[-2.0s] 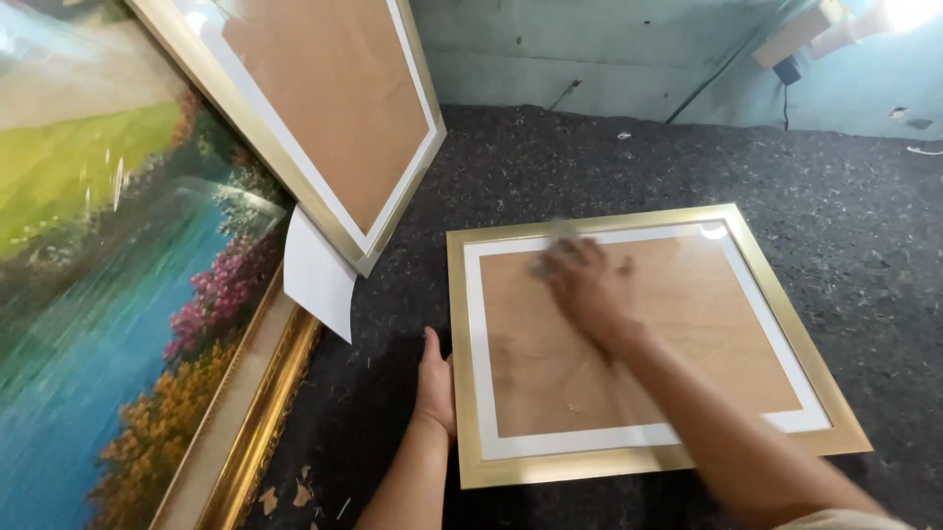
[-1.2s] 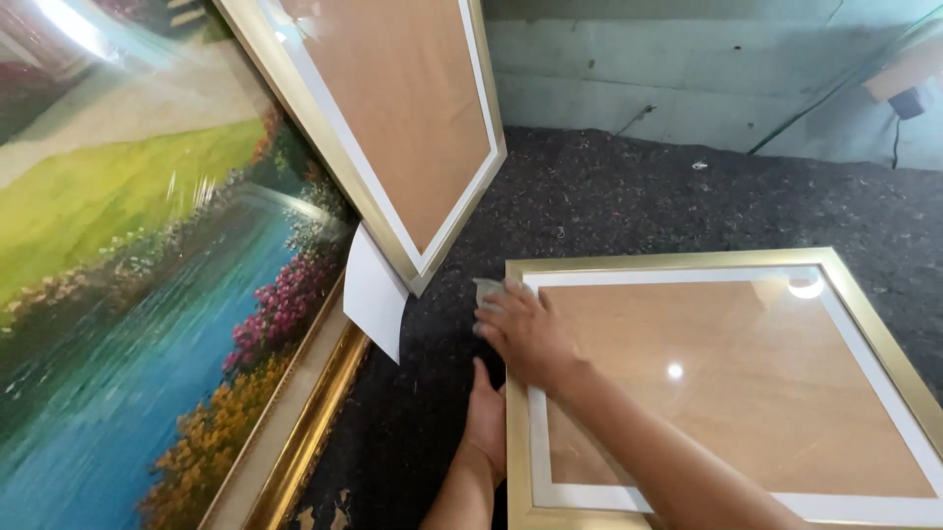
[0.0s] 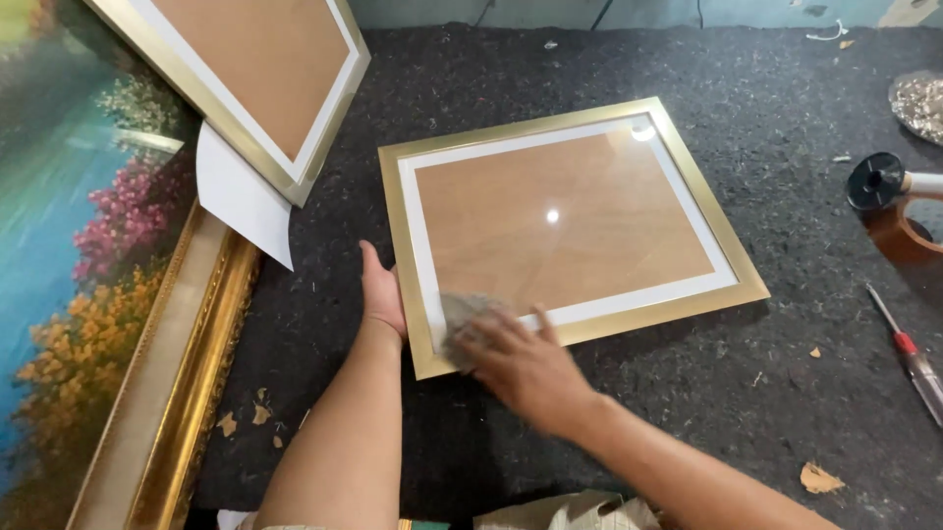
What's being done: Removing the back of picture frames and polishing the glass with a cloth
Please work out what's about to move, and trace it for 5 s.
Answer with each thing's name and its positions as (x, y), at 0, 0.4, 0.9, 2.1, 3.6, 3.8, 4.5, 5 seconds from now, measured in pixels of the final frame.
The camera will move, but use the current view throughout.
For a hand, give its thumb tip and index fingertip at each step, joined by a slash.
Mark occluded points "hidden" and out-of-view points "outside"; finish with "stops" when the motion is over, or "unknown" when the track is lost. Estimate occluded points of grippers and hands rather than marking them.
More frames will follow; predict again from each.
gold picture frame with white mat: (557, 228) (558, 231) (555, 229) (566, 225) (561, 226) (567, 234) (578, 275) (580, 264)
grey polishing cloth: (469, 327) (761, 249) (617, 267) (588, 122) (373, 144) (438, 139) (539, 271) (600, 141)
left hand: (365, 239)/(427, 239) (372, 242)/(435, 239) (370, 240)/(436, 239) (365, 248)/(431, 249) (420, 266)/(435, 256) (416, 263)/(427, 248) (423, 252)/(450, 260) (421, 254)/(453, 271)
right hand: (479, 371)/(461, 344) (723, 267)/(737, 249) (610, 310)/(600, 276) (562, 135)/(574, 123) (369, 163)/(370, 149) (438, 139)/(442, 143) (546, 294)/(543, 249) (569, 161)/(587, 145)

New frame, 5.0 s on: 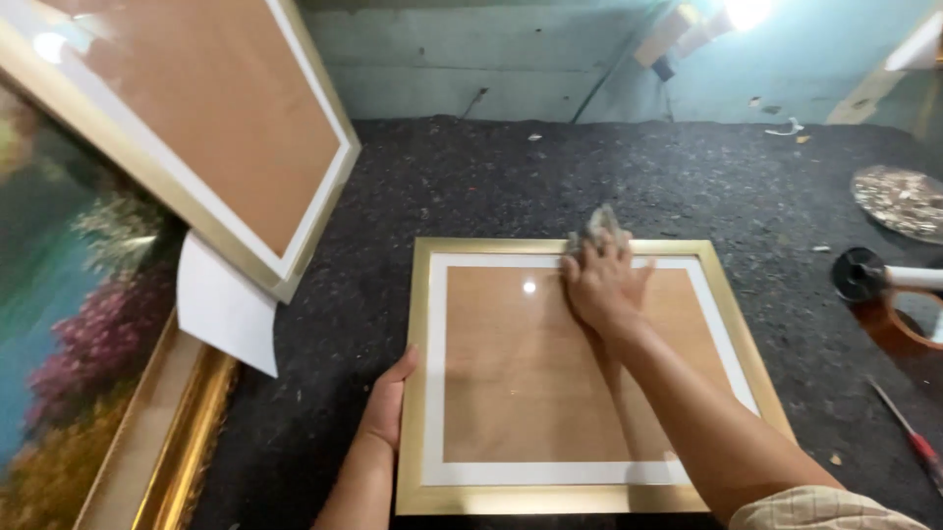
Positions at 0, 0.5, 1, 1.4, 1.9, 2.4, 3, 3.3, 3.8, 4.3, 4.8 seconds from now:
grey polishing cloth: (595, 236) (398, 346) (749, 366) (434, 455) (830, 457) (589, 442) (419, 452) (530, 481) (423, 465) (733, 368) (595, 346)
left hand: (416, 349)/(450, 366) (365, 353)/(417, 349) (372, 335)/(432, 331) (370, 335)/(431, 340) (386, 347)/(443, 343) (379, 345)/(438, 340) (362, 340)/(437, 334) (360, 340)/(430, 327) (359, 340)/(428, 329) (365, 347)/(432, 334) (361, 346)/(429, 337)
right hand: (566, 256)/(582, 237) (399, 404)/(384, 372) (713, 392)/(721, 364) (429, 518)/(417, 467) (783, 472)/(809, 444) (568, 497)/(568, 439) (414, 527)/(397, 476) outside/(503, 511) (427, 529)/(407, 493) (685, 375)/(702, 358) (575, 387)/(570, 361)

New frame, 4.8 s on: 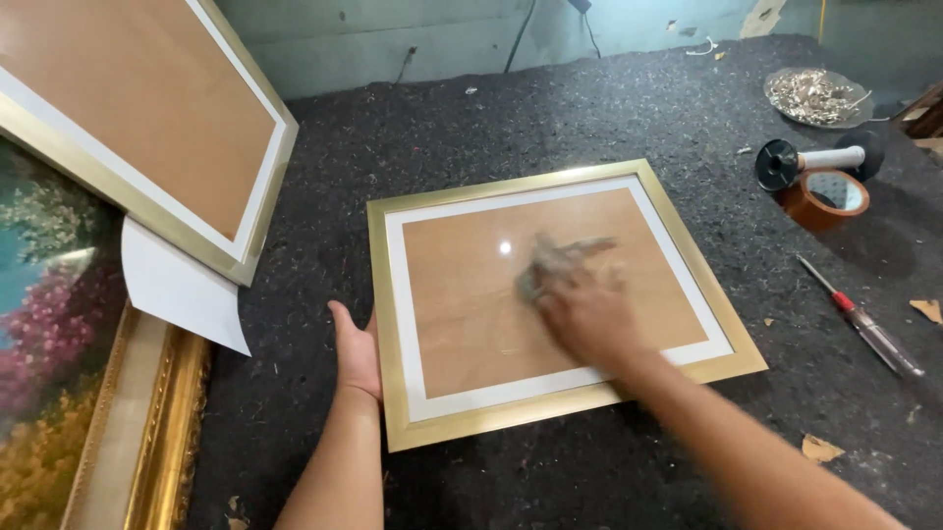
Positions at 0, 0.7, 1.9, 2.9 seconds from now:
grey polishing cloth: (551, 265) (372, 249) (637, 152) (473, 239)
right hand: (538, 305)/(531, 285) (347, 289)/(348, 262) (609, 166)/(628, 155) (474, 277)/(459, 251)

